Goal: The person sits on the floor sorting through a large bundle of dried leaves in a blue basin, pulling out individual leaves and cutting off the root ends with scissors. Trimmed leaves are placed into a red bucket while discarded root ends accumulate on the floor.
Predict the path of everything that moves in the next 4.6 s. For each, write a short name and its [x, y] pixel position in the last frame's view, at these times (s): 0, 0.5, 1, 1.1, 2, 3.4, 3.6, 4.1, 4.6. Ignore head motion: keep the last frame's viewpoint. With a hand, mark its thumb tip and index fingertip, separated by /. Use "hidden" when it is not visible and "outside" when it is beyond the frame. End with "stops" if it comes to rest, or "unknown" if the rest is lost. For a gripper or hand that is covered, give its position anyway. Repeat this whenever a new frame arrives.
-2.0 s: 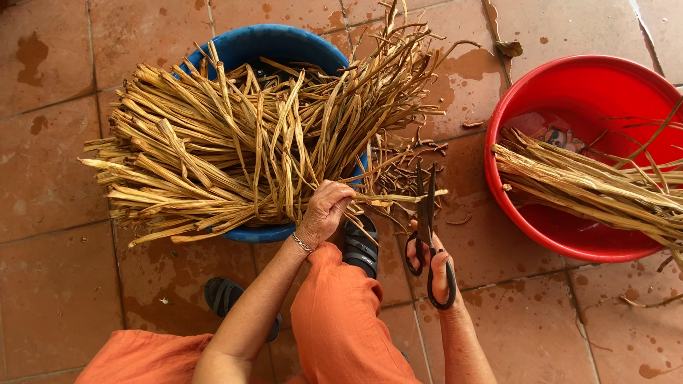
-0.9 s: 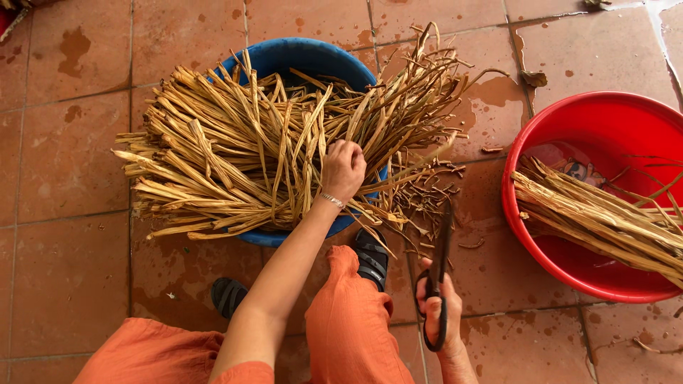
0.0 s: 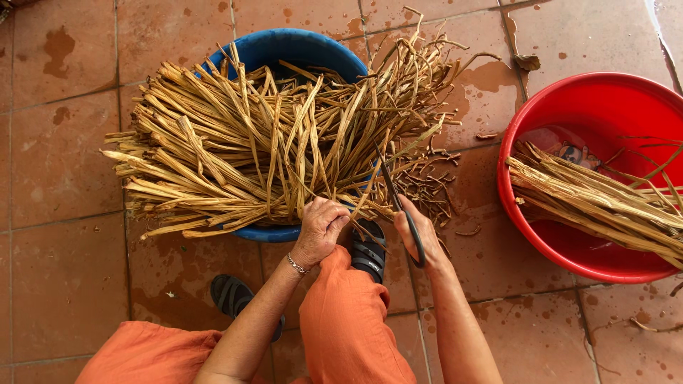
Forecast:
large black scissors: [399, 210] [438, 250] [442, 262] [437, 259] [413, 247] [450, 237] [444, 251] [434, 249] [441, 256]
few long dried leaves: [347, 217] [363, 220] hidden hidden hidden hidden hidden hidden hidden
few long dried leaves: hidden hidden [341, 144] [339, 141] [363, 198] [352, 216] [362, 215] [378, 222] [389, 211]
left hand: [349, 218]/[348, 217] [368, 222]/[366, 220] [350, 148]/[333, 138] [345, 146]/[335, 142] [368, 212]/[368, 202] [347, 224]/[354, 219] [357, 224]/[362, 214] [375, 230]/[379, 219] [394, 207]/[389, 180]
right hand: [399, 211]/[400, 194] [439, 263]/[424, 245] [440, 275]/[430, 252] [434, 274]/[426, 251] [414, 257]/[404, 239] [457, 250]/[434, 228] [447, 267]/[436, 231] [435, 258]/[423, 243] [441, 269]/[426, 247]

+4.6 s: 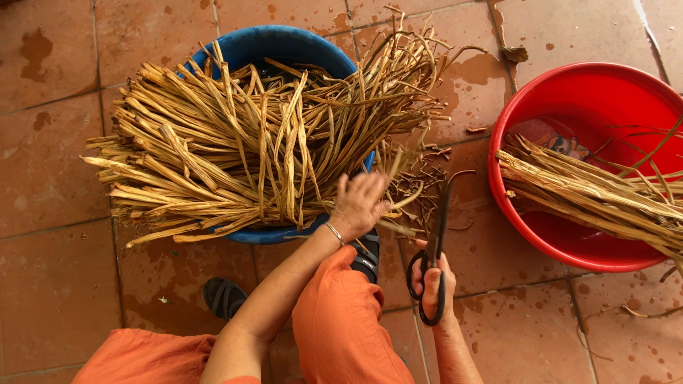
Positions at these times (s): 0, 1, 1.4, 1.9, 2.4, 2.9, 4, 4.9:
large black scissors: [434, 252] [421, 258] [403, 261] [394, 250] [394, 239] [415, 248] [401, 244] [443, 246]
few long dried leaves: hidden [341, 159] [322, 178] [327, 179] [354, 197] [373, 206] [357, 208] [356, 205]
left hand: [387, 204]/[381, 177] [349, 166]/[345, 158] [315, 182]/[322, 176] [321, 186]/[324, 175] [364, 209]/[363, 199] [380, 218]/[380, 198] [358, 214]/[362, 201] [360, 214]/[361, 208]
right hand: [435, 265]/[419, 243] [425, 268]/[410, 246] [403, 278]/[402, 242] [393, 275]/[394, 231] [394, 256]/[396, 222] [423, 263]/[401, 238] [414, 256]/[397, 233] [447, 264]/[427, 236]

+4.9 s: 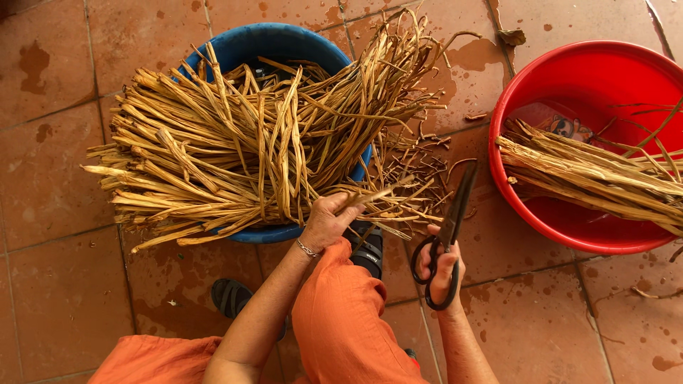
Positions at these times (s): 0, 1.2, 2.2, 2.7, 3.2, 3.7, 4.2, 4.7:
large black scissors: [446, 237] [416, 229] [431, 253] [413, 257] [404, 244] [402, 235] [406, 238] [419, 234]
few long dried leaves: hidden hidden [369, 163] [369, 181] [358, 181] [358, 182] [356, 183] [368, 187]
left hand: [362, 208]/[362, 203] [364, 207]/[365, 200] [364, 173]/[365, 163] [376, 189]/[375, 181] [365, 190]/[367, 186] [365, 191]/[366, 187] [364, 195]/[361, 183] [365, 194]/[368, 190]
right hand: [451, 254]/[430, 227] [431, 239]/[405, 226] [432, 273]/[418, 244] [418, 271]/[410, 245] [410, 255]/[401, 233] [410, 244]/[395, 229] [412, 246]/[403, 228] [428, 243]/[406, 229]

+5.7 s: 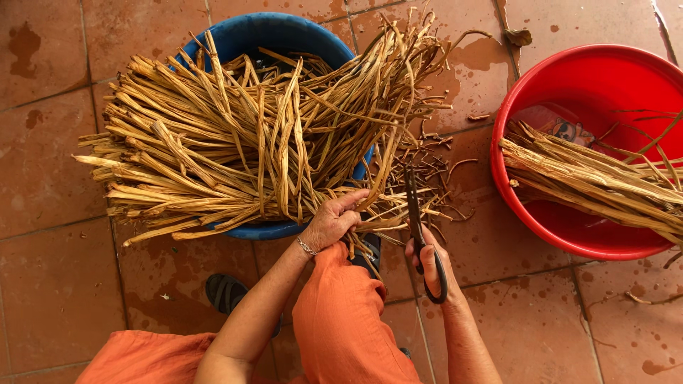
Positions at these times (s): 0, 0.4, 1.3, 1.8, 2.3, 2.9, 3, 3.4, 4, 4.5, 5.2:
large black scissors: [417, 233] [410, 221] [410, 220] [452, 242] [451, 244] [410, 251] [404, 247] [396, 231] [431, 244] stops
few long dried leaves: [366, 203] [363, 211] [355, 214] [387, 201] hidden hidden hidden hidden hidden hidden hidden
long dried leaf: hidden hidden hidden hidden [358, 152] [373, 195] [372, 192] [372, 194] [374, 204] hidden hidden
few long dried leaves: hidden hidden hidden hidden hidden hidden hidden hidden hidden [369, 156] [375, 195]
left hand: [356, 215]/[368, 192] [352, 223]/[363, 202] [350, 214]/[354, 212] [388, 205]/[386, 202] [367, 163]/[360, 159] [372, 193]/[374, 186] [371, 192]/[374, 184] [371, 197]/[370, 180] [371, 195]/[371, 194] [369, 161]/[367, 157] [369, 206]/[372, 190]
right hand: [429, 245]/[412, 220] [415, 230]/[407, 206] [423, 236]/[401, 210] [463, 248]/[437, 236] [455, 257]/[437, 236] [412, 263]/[407, 242] [408, 259]/[407, 237] [398, 243]/[401, 233] [437, 249]/[415, 241] [431, 257]/[415, 239] [445, 264]/[420, 234]

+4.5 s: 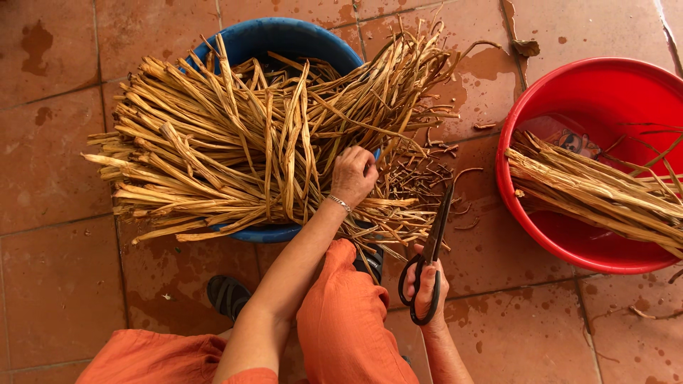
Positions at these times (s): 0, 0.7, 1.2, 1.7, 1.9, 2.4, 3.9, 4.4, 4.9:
large black scissors: [430, 255] [430, 252] [449, 257] [413, 262] [400, 268] [398, 247] [412, 252] [399, 241] [409, 238]
few long dried leaves: [374, 162] [379, 201] [382, 201] hidden hidden hidden hidden hidden hidden
long dried leaf: hidden hidden [349, 162] [359, 170] [361, 182] [370, 207] hidden hidden hidden
left hand: [374, 167]/[372, 163] [372, 212]/[376, 196] [359, 176]/[356, 169] [353, 181]/[351, 178] [356, 190]/[356, 183] [368, 217]/[367, 209] [395, 167]/[396, 161] [409, 156]/[412, 153] [421, 172]/[428, 160]
right hand: [434, 266]/[418, 246] [448, 273]/[423, 241] [459, 277]/[440, 243] [416, 280]/[407, 249] [403, 283]/[401, 253] [405, 260]/[393, 243] [401, 260]/[415, 238] [389, 251]/[406, 227] [403, 248]/[405, 239]

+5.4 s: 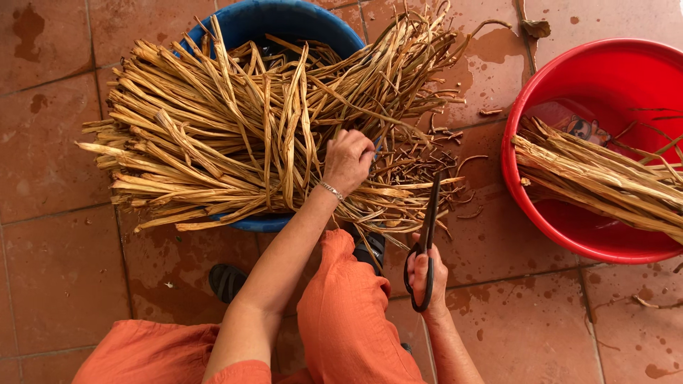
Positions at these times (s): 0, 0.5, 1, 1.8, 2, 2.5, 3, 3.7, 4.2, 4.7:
large black scissors: [426, 243] [409, 252] [433, 244] [415, 251] [418, 245] [422, 236] [442, 244] [460, 245] [419, 243] [410, 244]
long dried leaf: [363, 142] [368, 192] [379, 189] hidden hidden hidden hidden hidden hidden hidden
long dried leaf: hidden hidden hidden [376, 177] [375, 192] [368, 201] [378, 191] hidden hidden hidden
left hand: [372, 153]/[370, 154] [366, 200]/[368, 196] [375, 196]/[374, 193] [375, 184]/[374, 175] [373, 199]/[375, 193] [366, 211]/[371, 207] [375, 198]/[378, 194] [367, 171]/[367, 155] [366, 156]/[360, 136] [370, 194]/[372, 191]
right hand: [422, 255]/[417, 236] [418, 265]/[407, 238] [438, 250]/[419, 242] [417, 264]/[407, 243] [430, 259]/[413, 235] [429, 247]/[420, 231] [452, 259]/[434, 236] [463, 256]/[444, 241] [422, 260]/[414, 235] [414, 258]/[412, 231]

